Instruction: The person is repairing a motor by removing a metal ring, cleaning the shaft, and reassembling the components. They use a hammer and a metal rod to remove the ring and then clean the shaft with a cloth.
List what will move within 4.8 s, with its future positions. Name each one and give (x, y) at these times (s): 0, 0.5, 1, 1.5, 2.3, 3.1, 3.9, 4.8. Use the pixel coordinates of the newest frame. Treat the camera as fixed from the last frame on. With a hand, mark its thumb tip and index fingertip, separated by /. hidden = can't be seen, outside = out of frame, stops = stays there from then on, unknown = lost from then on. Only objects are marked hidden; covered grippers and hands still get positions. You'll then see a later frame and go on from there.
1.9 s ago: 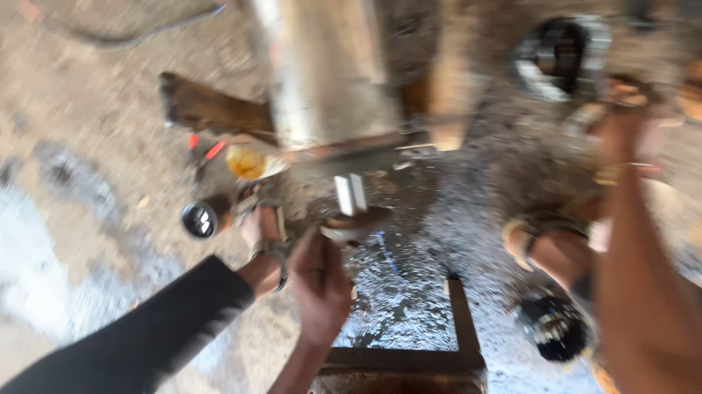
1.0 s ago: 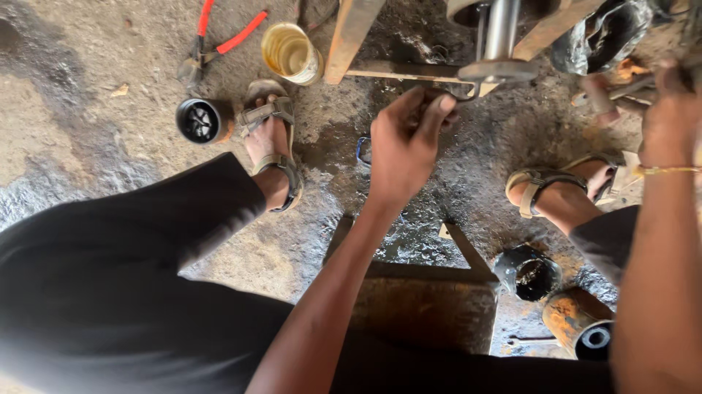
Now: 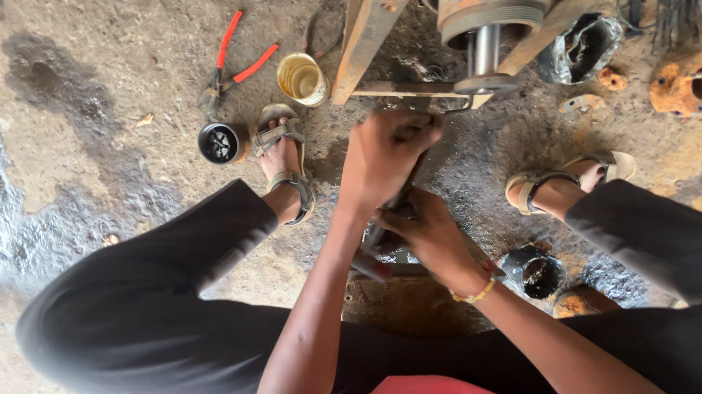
hammer with metal pipe handle and red-marked head: (389, 213) (323, 230) (328, 191) (365, 146) (356, 142) (403, 141) (465, 133) outside
long L-shaped Allen key: (471, 66) (463, 69) (463, 82) stops
left hand: (431, 130)/(426, 121) (409, 138)/(421, 122) (417, 140)/(441, 112) (355, 172)/(333, 146) (322, 128)/(324, 141) (410, 141)/(413, 129) (516, 137)/(489, 122) (376, 117)/(391, 128)
right hand: (381, 215)/(384, 211) (359, 214)/(363, 191) (362, 195)/(359, 168) (348, 142)/(349, 143) (387, 156)/(383, 149) (430, 149)/(428, 144) (514, 120)/(505, 110) (553, 176)/(561, 159)

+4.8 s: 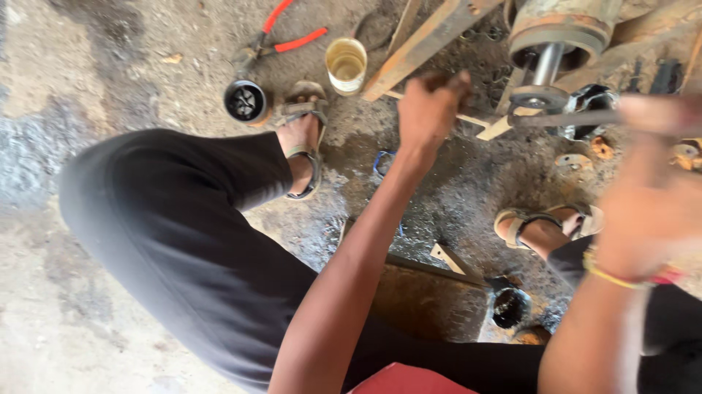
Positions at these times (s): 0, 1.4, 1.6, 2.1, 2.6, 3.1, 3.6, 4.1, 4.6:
hammer with metal pipe handle and red-marked head: (603, 117) (519, 100) (562, 115) (646, 121) (680, 60) (671, 117) (515, 142) stops
long L-shaped Allen key: (518, 85) (518, 85) (518, 85) (518, 85) (521, 78) (515, 73) (523, 75) stops
left hand: (472, 69)/(472, 88) (475, 109)/(512, 122) (547, 112)/(592, 132) (685, 143)/(672, 145) (512, 104)/(514, 108) (508, 100)/(511, 99) (516, 98)/(515, 102) (517, 96)/(513, 100) (519, 94)/(518, 96)
right hand: (638, 112)/(649, 99) (515, 128)/(523, 105) (615, 138)/(624, 129) (680, 169)/(661, 171) (642, 93)/(638, 75) (664, 115)/(663, 111) (572, 148)/(582, 143) (509, 134)/(505, 125) (524, 124)/(526, 108)

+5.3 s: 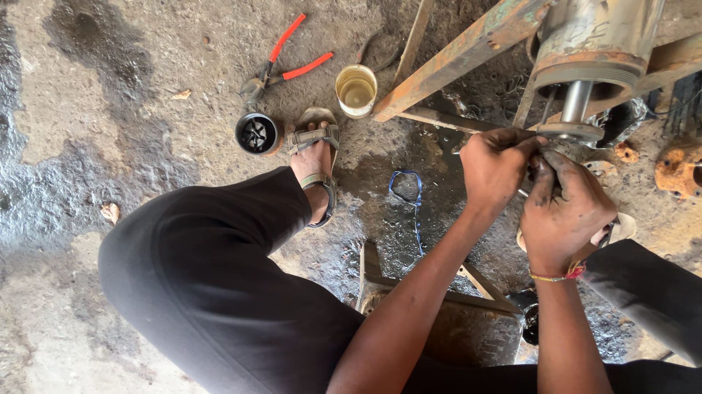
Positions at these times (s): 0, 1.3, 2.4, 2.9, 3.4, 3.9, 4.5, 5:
left hand: (539, 137)/(539, 139) (517, 129)/(524, 132) (552, 149)/(540, 150) (528, 145)/(537, 150) (526, 150)/(529, 143) (545, 149)/(539, 150) (526, 143)/(536, 147) (511, 151)/(515, 152)
right hand: (550, 169)/(549, 155) (520, 148)/(520, 155) (554, 165)/(556, 161) (532, 169)/(535, 168) (532, 165)/(542, 157) (550, 168)/(553, 161) (531, 162)/(535, 163) (528, 156)/(540, 145)

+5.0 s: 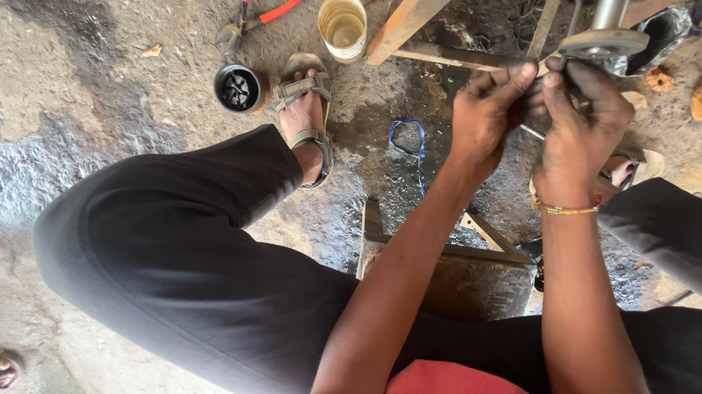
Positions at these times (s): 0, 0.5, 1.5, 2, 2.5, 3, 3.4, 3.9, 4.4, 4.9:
long L-shaped Allen key: (571, 28) (575, 29) (569, 34) (563, 64) (573, 64) (568, 68) (565, 69) (568, 72) (567, 78) (541, 96)
left hand: (525, 73)/(531, 76) (540, 64)/(543, 61) (526, 70)/(546, 63) (532, 85)/(536, 91) (566, 75)/(566, 69) (560, 73)/(563, 74) (549, 69)/(550, 62) (560, 64)/(553, 58) (549, 41)/(560, 46) (549, 33)/(551, 54)
right hand: (547, 73)/(562, 57) (567, 85)/(583, 70) (543, 84)/(544, 74) (553, 83)/(557, 74) (581, 102)/(609, 81) (578, 92)/(588, 78) (566, 83)/(558, 73) (570, 79)/(587, 82) (576, 124)/(577, 114) (549, 141)/(552, 133)

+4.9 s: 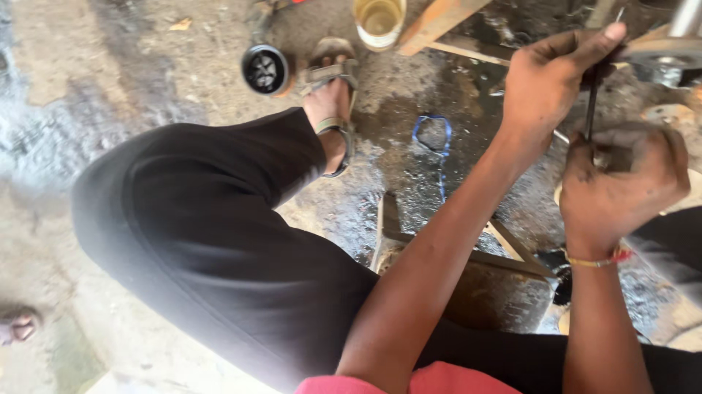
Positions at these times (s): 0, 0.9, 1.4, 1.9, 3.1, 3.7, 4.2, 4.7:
long L-shaped Allen key: (591, 104) (511, 114) (551, 126) hidden hidden hidden hidden outside
left hand: (611, 35)/(608, 58) (265, 42)/(254, 51) (492, 73)/(485, 62) unknown
right hand: (595, 152)/(600, 144) (529, 133)/(533, 125) (540, 120)/(554, 122) (620, 121)/(615, 144) outside outside outside (700, 71)/outside

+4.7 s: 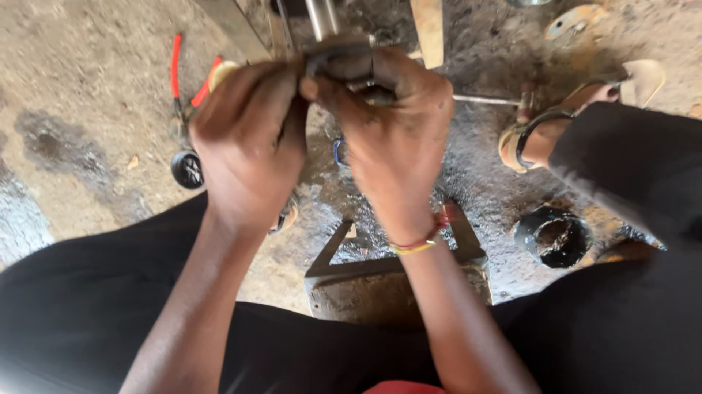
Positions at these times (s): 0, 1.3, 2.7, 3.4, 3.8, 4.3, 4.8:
hammer with metal pipe handle and red-marked head: (491, 101) outside outside hidden hidden (113, 114) (268, 92)
long L-shaped Allen key: (286, 27) (300, 14) (295, 15) (286, 23) (299, 16) (334, 11) (319, 33)
left hand: (296, 74)/(297, 60) (334, 85)/(313, 62) (345, 91)/(311, 53) (326, 78)/(309, 48) (339, 74)/(319, 48) (348, 93)/(356, 86) (306, 90)/(327, 85)
right hand: (317, 74)/(321, 77) outside outside outside unknown

